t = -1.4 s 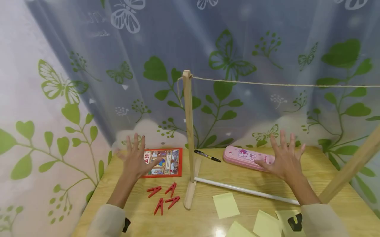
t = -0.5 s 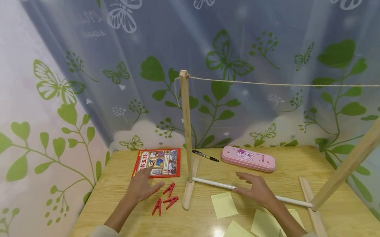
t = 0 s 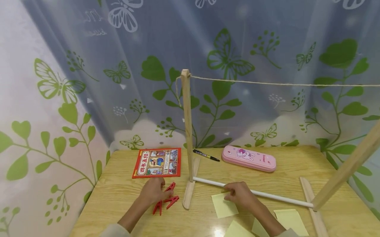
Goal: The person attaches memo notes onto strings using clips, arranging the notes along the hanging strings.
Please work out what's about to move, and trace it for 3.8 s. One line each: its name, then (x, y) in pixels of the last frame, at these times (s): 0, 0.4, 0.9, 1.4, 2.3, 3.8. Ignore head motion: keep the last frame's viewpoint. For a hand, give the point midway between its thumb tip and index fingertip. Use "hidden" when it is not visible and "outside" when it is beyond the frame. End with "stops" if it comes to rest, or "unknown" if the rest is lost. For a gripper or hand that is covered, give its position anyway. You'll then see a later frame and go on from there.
red clothespin: (170, 188) (170, 188) (170, 186) (166, 180) (169, 135) (204, 73)
yellow memo note: (224, 205) (224, 206) (223, 206) (221, 198) (211, 162) (208, 107)
left hand: (170, 187) (169, 191) (166, 189) (169, 175) (170, 128) (205, 63)
right hand: (222, 189) (223, 194) (225, 194) (224, 189) (219, 164) (215, 114)

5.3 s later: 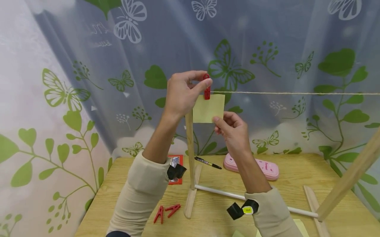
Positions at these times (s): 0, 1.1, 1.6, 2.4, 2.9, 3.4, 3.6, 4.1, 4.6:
yellow memo note: (238, 234) (238, 234) (238, 234) (238, 234) (238, 234) (237, 233) (238, 233) (237, 232) (234, 223)
left hand: (209, 80) (189, 84) (162, 128) (156, 182) (154, 196) (153, 199) (153, 198) (152, 197) (157, 185)
right hand: (214, 117) (213, 118) (226, 140) (231, 207) (231, 225) (231, 227) (230, 227) (231, 226) (236, 231)

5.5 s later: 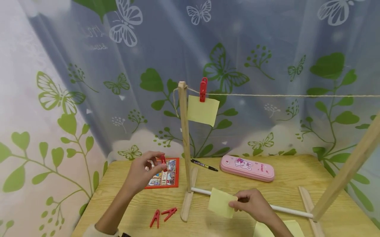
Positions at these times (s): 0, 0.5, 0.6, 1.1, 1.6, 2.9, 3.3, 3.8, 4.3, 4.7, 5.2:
red clothespin: (163, 163) (181, 132) (186, 126) (208, 106) (228, 89) (234, 97) stops
yellow memo note: (222, 203) (227, 160) (229, 153) (235, 132) (237, 120) (237, 116) stops
left hand: (167, 158) (183, 130) (187, 124) (209, 102) (229, 82) (236, 91) (237, 91) (231, 89) (196, 119) (182, 158) (168, 183)
right hand: (230, 200) (232, 162) (233, 158) (237, 139) (240, 128) (239, 123) (238, 124) (238, 125) (240, 129) (241, 142) (244, 185)

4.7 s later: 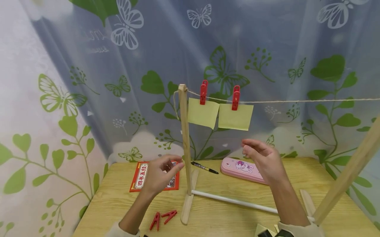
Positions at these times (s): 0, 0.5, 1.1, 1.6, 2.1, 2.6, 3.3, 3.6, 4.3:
red clothespin: (156, 221) (156, 221) (156, 221) (156, 218) (155, 219) (154, 211) (179, 199) (189, 190) (218, 155)
yellow memo note: (261, 230) (261, 230) (261, 230) (260, 230) (260, 231) (261, 228) (255, 218) (251, 199) (260, 154)
left hand: (183, 160) (168, 185) (163, 211) (161, 220) (158, 222) (156, 211) (178, 195) (191, 183) (218, 151)
right hand: (242, 145) (245, 188) (255, 219) (255, 223) (257, 226) (256, 220) (255, 202) (257, 186) (267, 158)

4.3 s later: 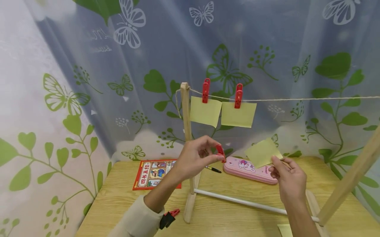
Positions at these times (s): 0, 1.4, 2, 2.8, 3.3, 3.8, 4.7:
red clothespin: (220, 153) (271, 94) (271, 102) stops
yellow memo note: (264, 153) (275, 122) (274, 121) stops
left hand: (220, 150) (270, 92) (272, 98) (274, 94) (251, 99) (197, 137) (173, 192)
right hand: (270, 157) (276, 130) (274, 128) (274, 129) (276, 130) (281, 136) (275, 193)

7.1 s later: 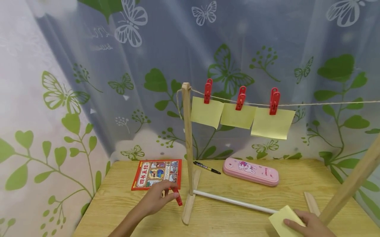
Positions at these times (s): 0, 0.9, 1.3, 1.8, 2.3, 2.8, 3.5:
red clothespin: (177, 196) (234, 153) (268, 125) (306, 106) (319, 99) (321, 106) (320, 105)
yellow memo note: (287, 223) (298, 169) (310, 147) (312, 139) (315, 134) (320, 133) (322, 130)
left hand: (181, 187) (234, 150) (266, 121) (305, 99) (318, 92) (320, 98) (320, 100)
right hand: (280, 213) (295, 175) (305, 156) (305, 148) (307, 145) (310, 143) (310, 140)

